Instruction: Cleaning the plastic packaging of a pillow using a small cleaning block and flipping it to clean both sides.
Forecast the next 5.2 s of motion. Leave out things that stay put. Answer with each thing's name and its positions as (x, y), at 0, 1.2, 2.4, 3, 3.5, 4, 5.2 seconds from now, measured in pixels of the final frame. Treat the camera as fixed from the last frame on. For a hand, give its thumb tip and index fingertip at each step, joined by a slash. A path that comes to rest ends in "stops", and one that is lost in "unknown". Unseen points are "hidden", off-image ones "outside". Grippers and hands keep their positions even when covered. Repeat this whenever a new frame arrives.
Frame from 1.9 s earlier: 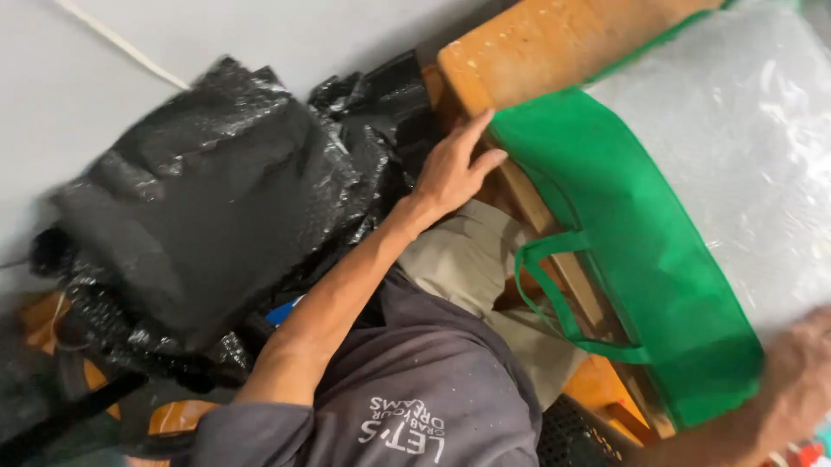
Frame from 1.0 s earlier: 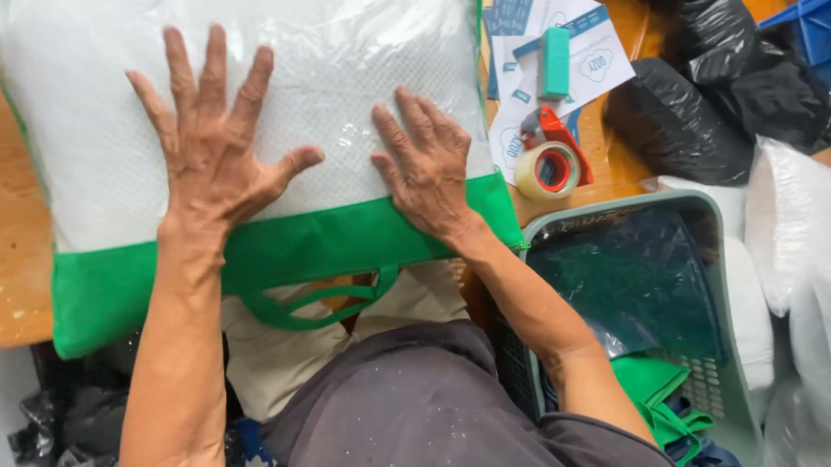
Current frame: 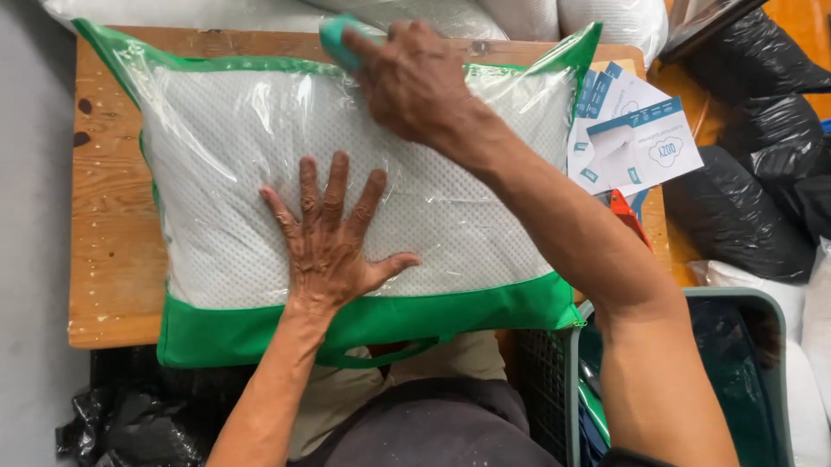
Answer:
teal cleaning block: (348, 44) (523, 63) (550, 84) (546, 60) (451, 161) (551, 123) (563, 189)
left hand: (427, 261)/(380, 174) (427, 248)/(382, 161) (424, 235)/(380, 148) (425, 236)/(381, 150) (423, 231)/(377, 146) (427, 228)/(380, 142) (420, 222)/(370, 133)
right hand: (371, 53)/(365, 42) (528, 86)/(544, 36) (547, 106)/(573, 64) (544, 75)/(553, 48) (448, 192)/(461, 145) (544, 133)/(561, 111) (558, 188)/(575, 165)

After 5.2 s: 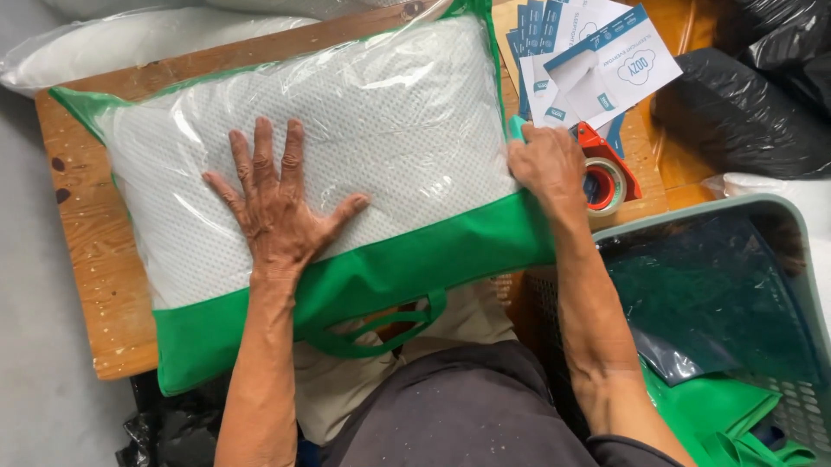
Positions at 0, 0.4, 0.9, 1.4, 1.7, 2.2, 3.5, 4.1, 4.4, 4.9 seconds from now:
teal cleaning block: (518, 135) (337, 192) (519, 133) (516, 135) (528, 169) (340, 206) (484, 214) (468, 219) (509, 176) (544, 106)
left hand: (368, 201)/(294, 126) (321, 203)/(290, 127) (348, 189)/(298, 124) (345, 186)/(295, 125) (346, 182)/(296, 126) (307, 187)/(287, 125) (349, 170)/(290, 107) (347, 171)/(289, 106) (348, 173)/(289, 108) (353, 182)/(292, 116)
right hand: (512, 136)/(527, 108) (362, 211)/(339, 169) (518, 146)/(528, 120) (487, 160)/(517, 104) (533, 184)/(533, 154) (359, 231)/(336, 195) (466, 238)/(486, 216) (459, 245)/(474, 220) (487, 207)/(494, 169) (541, 128)/(550, 92)

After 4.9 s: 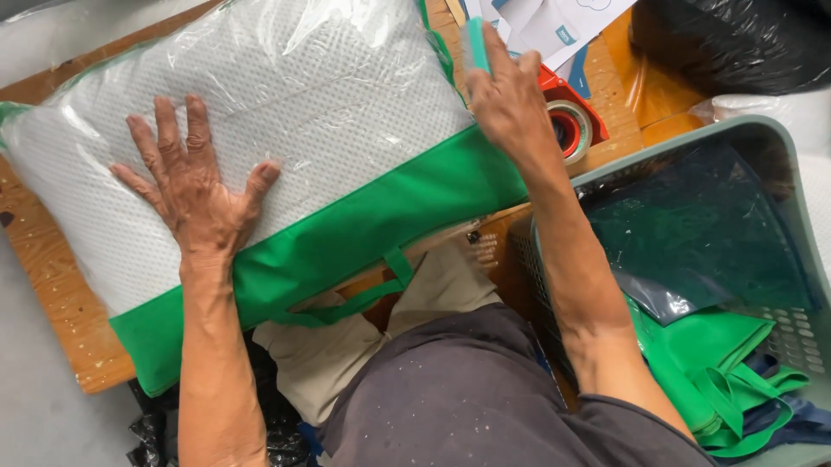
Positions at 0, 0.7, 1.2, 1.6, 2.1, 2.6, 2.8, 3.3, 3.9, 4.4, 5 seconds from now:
teal cleaning block: (476, 49) (482, 134) (497, 189) (359, 233) (498, 191) (295, 225) (463, 142) (521, 248) (340, 312) (252, 163) (90, 212)
left hand: (276, 165)/(194, 100) (276, 161)/(195, 99) (269, 159)/(195, 94) (269, 153)/(201, 92) (264, 159)/(194, 96) (260, 159)/(195, 93) (264, 161)/(195, 95) (262, 164)/(165, 89) (339, 326)/(337, 287) (286, 174)/(219, 149) (131, 213)/(43, 209)
right hand: (474, 76)/(484, 32) (491, 151)/(495, 113) (468, 212)/(518, 187) (364, 246)/(367, 238) (463, 211)/(503, 184) (317, 250)/(276, 236) (447, 175)/(450, 127) (513, 268)/(539, 222) (356, 314)/(341, 268) (308, 76)/(289, 52) (304, 94)/(294, 63)

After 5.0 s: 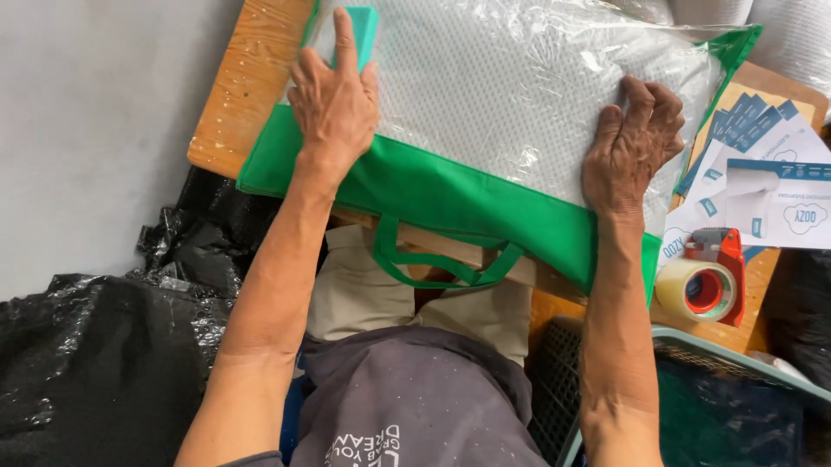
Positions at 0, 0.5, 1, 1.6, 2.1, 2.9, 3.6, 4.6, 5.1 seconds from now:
teal cleaning block: (355, 40) (258, 52) (534, 182) (286, 91) (555, 222) (495, 210) (427, 177) (241, 87) (242, 169)
left hand: (373, 66)/(336, 9) (267, 70)/(253, 54) (535, 201)/(536, 160) (281, 96)/(264, 76) (522, 229)/(549, 202) (485, 227)/(445, 190) (422, 199)/(378, 169) (242, 102)/(225, 66) (244, 179)/(230, 149)

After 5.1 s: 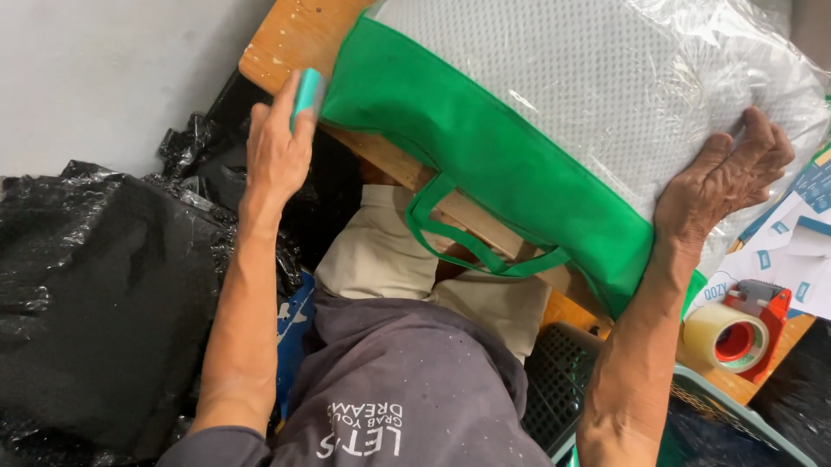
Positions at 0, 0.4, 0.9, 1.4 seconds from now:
teal cleaning block: (306, 100) (485, 151) (250, 33) (742, 113)
left hand: (307, 112)/(298, 73) (472, 171)/(456, 132) (286, 58)/(242, 20) (729, 121)/(753, 67)
right hand: (727, 135)/(751, 111) (730, 138)/(752, 111) (729, 138)/(752, 114) (731, 144)/(765, 121)

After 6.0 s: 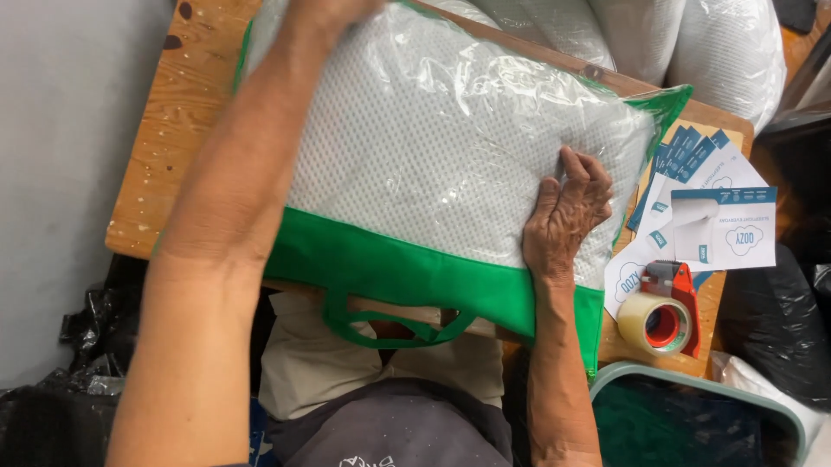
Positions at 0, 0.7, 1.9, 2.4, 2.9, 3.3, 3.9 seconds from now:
white pillow in clear and green bag: (435, 175) (435, 175) (391, 178) (392, 165) (387, 163) (397, 169) (404, 153)
teal cleaning block: hidden hidden (249, 87) (203, 12) (209, 38) (213, 57) (184, 207)
left hand: (502, 26)/(496, 22) outside (245, 18)/(227, 50) (235, 38)/(228, 23) (212, 29)/(229, 22) (235, 60)/(220, 58) (238, 32)/(232, 43)
right hand: (553, 182)/(567, 153) (550, 188)/(561, 159) (271, 110)/(242, 53) (215, 5)/outside outside (243, 63)/(239, 49) (210, 198)/(225, 189)

